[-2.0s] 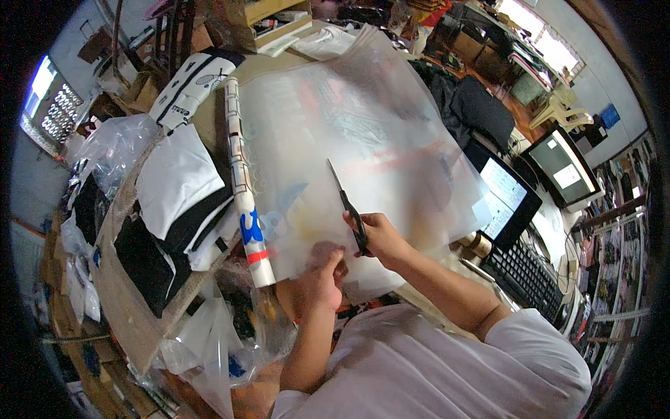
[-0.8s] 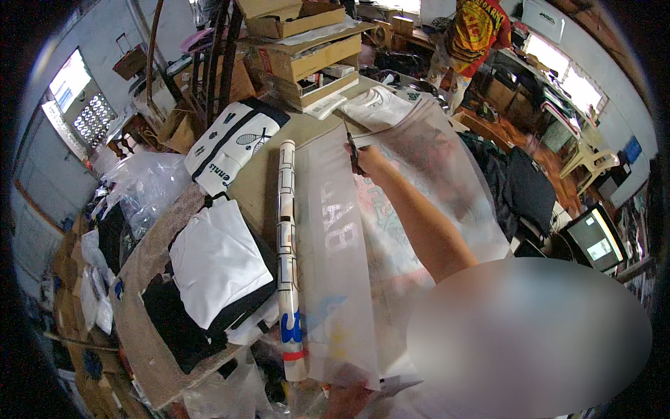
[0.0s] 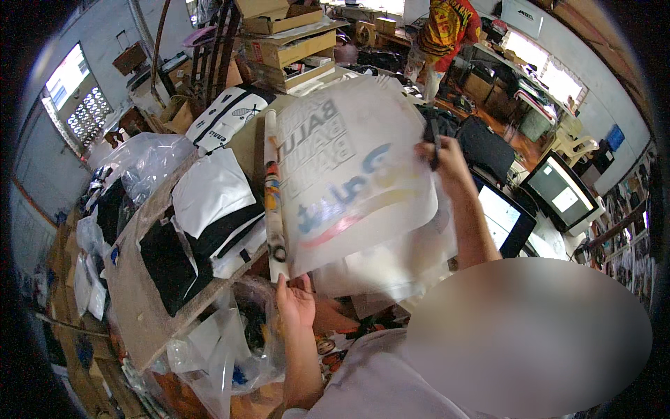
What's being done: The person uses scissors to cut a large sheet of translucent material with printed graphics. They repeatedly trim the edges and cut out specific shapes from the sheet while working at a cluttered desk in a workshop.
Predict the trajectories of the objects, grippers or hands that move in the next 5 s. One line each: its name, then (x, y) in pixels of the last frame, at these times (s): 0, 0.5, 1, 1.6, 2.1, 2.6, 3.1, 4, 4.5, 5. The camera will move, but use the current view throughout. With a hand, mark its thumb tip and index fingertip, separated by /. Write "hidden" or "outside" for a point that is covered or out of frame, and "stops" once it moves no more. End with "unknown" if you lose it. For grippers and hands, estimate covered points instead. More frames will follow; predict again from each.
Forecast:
black-handled scissors: (433, 136) (496, 198) (352, 290) (349, 236) (341, 211) (316, 188) (296, 136) (440, 61) (564, 166) (560, 210)
translucent sheet with BALUT lettering: (354, 173) (366, 190) (367, 193) (361, 187) (362, 176) (360, 170) (356, 179) (368, 179) (378, 192) (371, 186)
left hand: (277, 277)/(285, 265) (312, 265)/(314, 262) (322, 262)/(319, 263) (326, 265)/(322, 266) (325, 264)/(322, 268) (317, 268)/(320, 272) (315, 279)/(318, 283) (341, 239)/(318, 223) (318, 220)/(302, 207) (319, 186)/(294, 177)
right hand: (416, 148)/(419, 153) (491, 203)/(480, 218) (358, 298)/(353, 320) (348, 240)/(355, 257) (338, 212)/(350, 229) (312, 184)/(318, 205) (291, 131)/(298, 145) (436, 71)/(432, 71) (568, 171)/(558, 171) (563, 221)/(551, 225)

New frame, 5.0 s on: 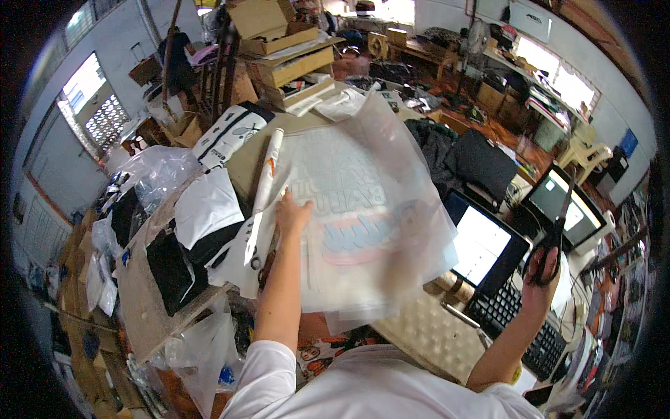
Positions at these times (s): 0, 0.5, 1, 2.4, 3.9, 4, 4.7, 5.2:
black-handled scissors: (554, 236) (539, 241) (536, 254) (311, 289) (311, 182) (330, 182) (405, 231) (408, 243)
translucent sheet with BALUT lettering: (361, 204) (353, 197) (360, 182) (251, 237) (241, 237) (246, 230) (326, 207) (325, 200)
left hand: (309, 204)/(287, 194) (333, 225)/(307, 210) (315, 185)/(311, 172) (292, 275)/(273, 259) (290, 304)/(276, 286) (289, 301)/(278, 281) (340, 251)/(325, 231) (329, 254)/(311, 238)
right hand: (557, 248)/(544, 252) (545, 246)/(535, 250) (544, 258)/(536, 254) (313, 294)/(309, 319) (307, 184)/(313, 194) (326, 180)/(329, 187) (390, 234)/(390, 240) (400, 244)/(394, 256)

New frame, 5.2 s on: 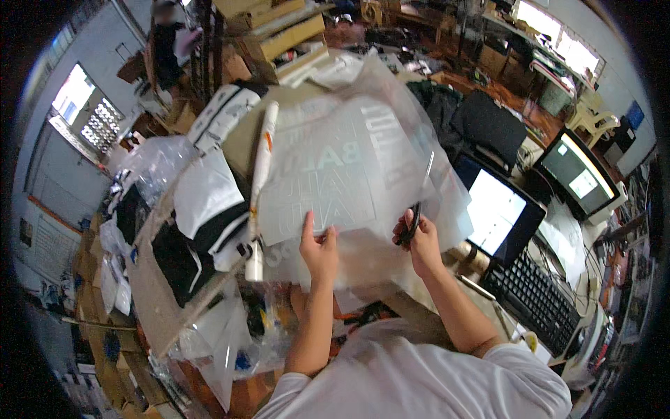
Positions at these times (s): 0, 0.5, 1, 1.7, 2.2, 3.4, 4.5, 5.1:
black-handled scissors: (417, 213) (393, 281) (387, 265) (386, 259) (374, 207) (446, 240) (297, 211) (473, 153)
translucent sheet with BALUT lettering: (325, 173) (341, 191) (321, 189) (337, 201) (326, 197) (350, 195) (363, 182) hidden
left hand: (333, 230)/(313, 215) (337, 229)/(312, 216) (363, 229)/(349, 214) (358, 237)/(348, 226) (356, 247)/(348, 234) (414, 218)/(413, 204) (274, 276)/(256, 268) (265, 270)/(272, 263)
right hand: (408, 215)/(402, 228) (400, 288)/(390, 309) (385, 275)/(387, 291) (383, 266)/(383, 282) (367, 204)/(370, 225) (437, 259)/(432, 268) (292, 221)/(297, 222) (458, 158)/(459, 162)

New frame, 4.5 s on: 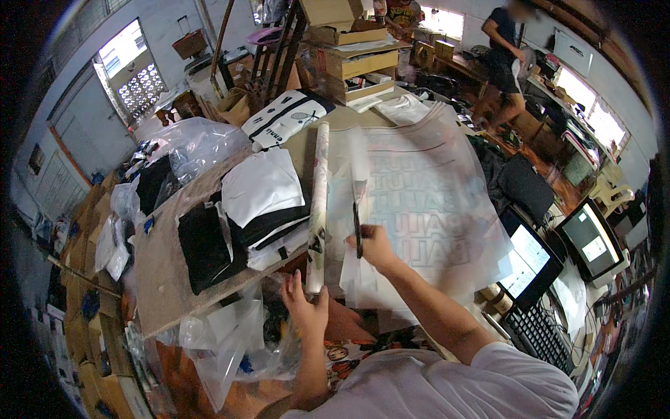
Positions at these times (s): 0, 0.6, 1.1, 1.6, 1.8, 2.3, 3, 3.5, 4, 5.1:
black-handled scissors: (357, 228) (516, 207) (518, 260) (394, 353) (387, 331) (371, 298) (378, 275) (376, 227) (363, 147) (482, 164)
translucent sheet with large BALOOOO cartoon: hidden (419, 200) (423, 227) (401, 221) (411, 224) (413, 217) (418, 219) (416, 208) (416, 205) hidden
left hand: (321, 285)/(303, 273) (307, 278)/(313, 273) (340, 276)/(349, 274) (339, 270)/(339, 271) (352, 273)/(347, 277) (355, 276)/(351, 275) (349, 276)/(350, 276) (351, 278)/(347, 275) (336, 289)/(336, 286) (300, 281)/(310, 272)
right hand: (351, 236)/(354, 238) (504, 210)/(504, 212) (514, 251)/(502, 260) (390, 341)/(376, 362) (396, 336)/(377, 358) (368, 307)/(360, 318) (375, 280)/(372, 300) (370, 225)/(370, 246) (358, 142)/(365, 158) (467, 172)/(468, 171)

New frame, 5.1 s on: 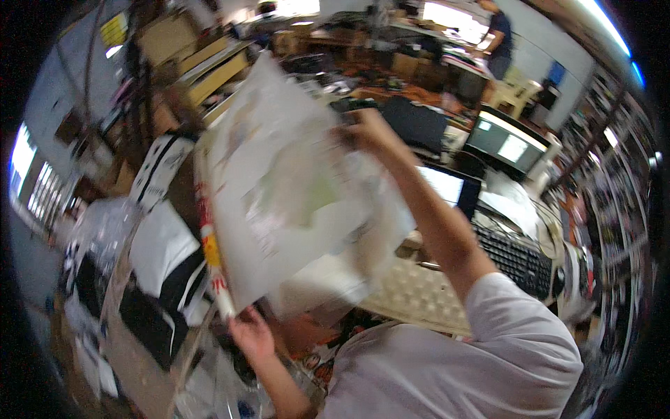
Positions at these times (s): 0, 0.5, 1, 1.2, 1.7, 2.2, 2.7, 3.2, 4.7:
black-handled scissors: (345, 124) (365, 290) (280, 314) (280, 308) (238, 211) (223, 161) (296, 84) (241, 153) (411, 141)
translucent sheet with running figure and TOKWA print: (288, 183) (286, 203) (288, 212) (290, 209) (294, 209) (286, 194) (303, 209) (299, 213) (200, 195)
left hand: (229, 316)/(234, 303) (261, 286)/(266, 284) (251, 291)/(257, 295) (255, 290)/(263, 301) (260, 301)/(260, 296) (279, 288)/(253, 266) (250, 208)/(225, 204) (248, 210)/(222, 205) (238, 228)/(236, 219)
right hand: (332, 139)/(335, 137) (374, 272)/(366, 291) (283, 321)/(292, 341) (279, 316)/(286, 329) (229, 212)/(243, 225) (215, 157)/(223, 168) (287, 82)/(295, 96) (238, 143)/(247, 169) (426, 163)/(415, 177)

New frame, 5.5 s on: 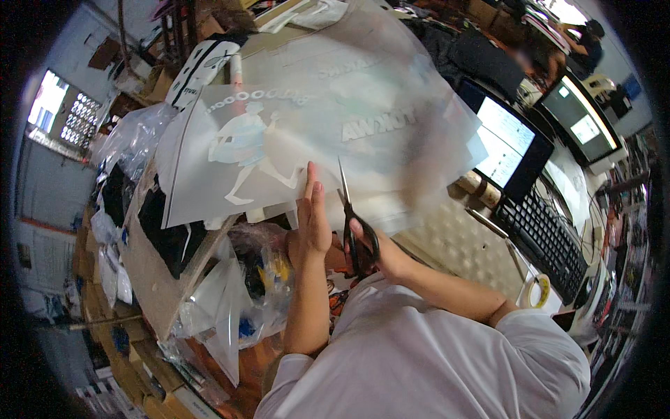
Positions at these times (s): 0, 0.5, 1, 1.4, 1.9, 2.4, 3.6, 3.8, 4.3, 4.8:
black-handled scissors: (351, 218) (352, 238) (327, 160) (311, 82) (365, 35) (333, 90) (484, 84) (478, 103) (342, 210) (321, 136)
roll of printed transfer film: (239, 115) (239, 115) (239, 115) (239, 115) (239, 115) (234, 148) (244, 140) stops
translucent sheet with running figure and TOKWA print: (283, 141) (292, 155) (260, 166) (251, 151) (339, 107) (303, 117) hidden hidden hidden hidden
left hand: (311, 184)/(304, 169) (323, 201)/(311, 181) (320, 219)/(306, 198) (315, 198)/(301, 178) (401, 147)/(387, 128) (275, 211)/(267, 208) (281, 200)/(280, 190) (293, 196)/(293, 190) (311, 184)/(312, 184) (305, 193)/(303, 189)
right hand: (356, 219)/(351, 251) (350, 245)/(342, 266) (318, 157)/(332, 179) (303, 80)/(311, 94) (355, 40)/(367, 56) (327, 99)/(334, 108) (477, 88)/(477, 91) (477, 119)/(468, 135) (342, 222)/(344, 245) (312, 135)/(322, 160)

